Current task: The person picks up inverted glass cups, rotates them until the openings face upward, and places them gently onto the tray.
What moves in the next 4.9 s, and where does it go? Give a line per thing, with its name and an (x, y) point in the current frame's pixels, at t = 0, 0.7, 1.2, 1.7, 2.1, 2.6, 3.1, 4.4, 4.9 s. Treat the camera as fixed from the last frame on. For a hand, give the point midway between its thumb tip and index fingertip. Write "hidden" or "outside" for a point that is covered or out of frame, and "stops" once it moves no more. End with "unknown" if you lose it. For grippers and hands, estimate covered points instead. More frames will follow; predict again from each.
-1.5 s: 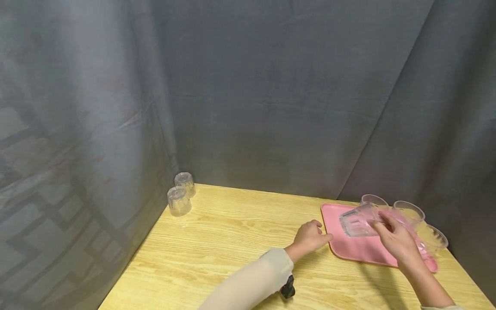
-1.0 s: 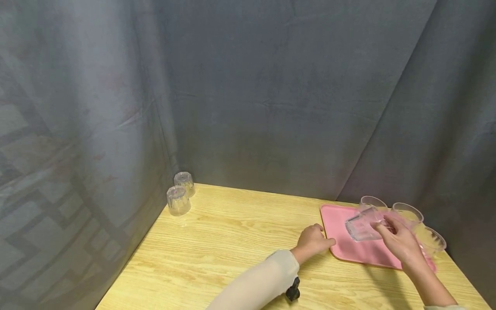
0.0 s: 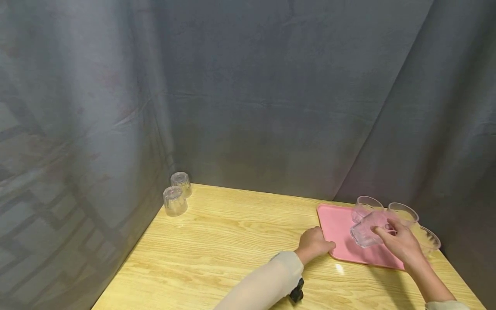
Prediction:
clear glass cup: (370, 230) (374, 233) (377, 236) stops
right hand: (387, 223) (391, 227) (393, 230) (394, 231) (395, 232) (394, 233) (394, 233) stops

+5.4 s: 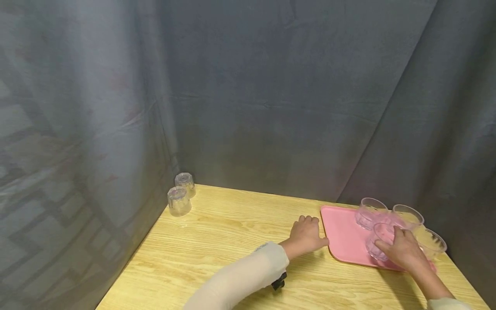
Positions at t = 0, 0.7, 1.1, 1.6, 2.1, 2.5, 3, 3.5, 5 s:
left hand: (327, 236) (308, 226) (302, 220) (287, 213) (266, 211) (253, 205) (235, 200) (216, 197) (181, 197)

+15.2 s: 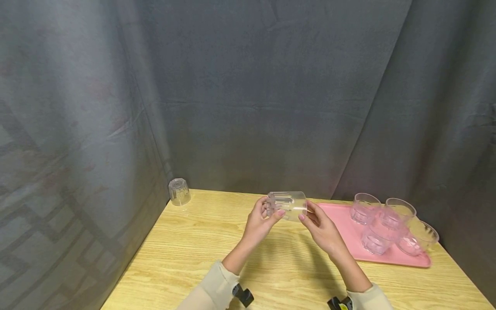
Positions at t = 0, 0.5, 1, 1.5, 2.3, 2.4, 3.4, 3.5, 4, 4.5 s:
clear glass cup: (288, 206) (289, 206) (294, 207) (298, 206) (302, 206) (302, 206) (312, 205) (314, 204) (317, 203) (322, 200)
left hand: (279, 205) (282, 205) (286, 207) (290, 207) (295, 209) (296, 209) (307, 212) (308, 212) (311, 212) (315, 217)
right hand: (307, 210) (309, 209) (310, 209) (311, 208) (317, 206) (317, 205) (330, 203) (331, 203) (335, 201) (341, 197)

